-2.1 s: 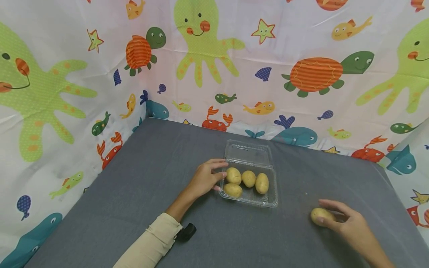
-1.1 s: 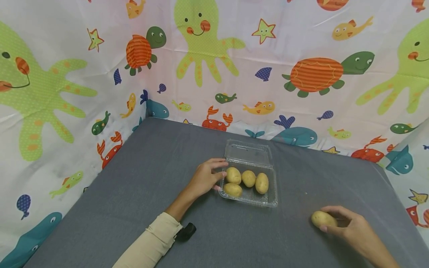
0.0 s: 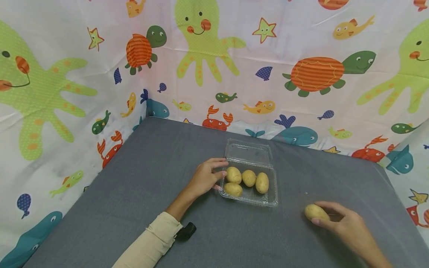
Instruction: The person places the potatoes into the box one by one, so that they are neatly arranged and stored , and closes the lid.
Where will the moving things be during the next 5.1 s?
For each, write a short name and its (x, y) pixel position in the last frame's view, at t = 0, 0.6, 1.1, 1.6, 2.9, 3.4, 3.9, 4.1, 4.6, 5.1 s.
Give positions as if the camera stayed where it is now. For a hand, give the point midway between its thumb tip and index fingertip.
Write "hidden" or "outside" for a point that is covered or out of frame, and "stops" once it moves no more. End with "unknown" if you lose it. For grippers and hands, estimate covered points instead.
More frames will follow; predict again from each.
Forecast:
yellow potato: (316, 214) (307, 205) (298, 199) (289, 195) (265, 191) (262, 191) (258, 191) (257, 191) (256, 192) (253, 195)
right hand: (311, 211) (303, 202) (295, 196) (286, 193) (263, 189) (259, 190) (256, 190) stops

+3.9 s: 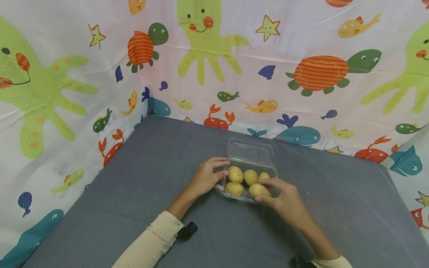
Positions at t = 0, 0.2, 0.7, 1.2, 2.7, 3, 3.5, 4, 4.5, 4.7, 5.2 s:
clear plastic box's hinged lid: (251, 151) (251, 151) (251, 151) (251, 151) (251, 151) (251, 151) (251, 151) (252, 152) (253, 146) (254, 144) (257, 142)
right hand: (257, 190) (257, 189) (256, 190) (255, 191) (266, 177) (271, 168) (275, 162) (274, 163) (276, 162) (277, 161) (286, 156)

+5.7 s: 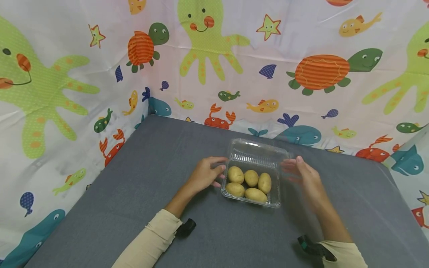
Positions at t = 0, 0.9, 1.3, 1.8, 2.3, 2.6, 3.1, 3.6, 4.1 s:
clear plastic box's hinged lid: (258, 153) (255, 170) (253, 177) (252, 180) stops
left hand: (229, 162) (230, 156) (231, 165) (230, 173) stops
right hand: (290, 160) (285, 176) (282, 182) (278, 187) stops

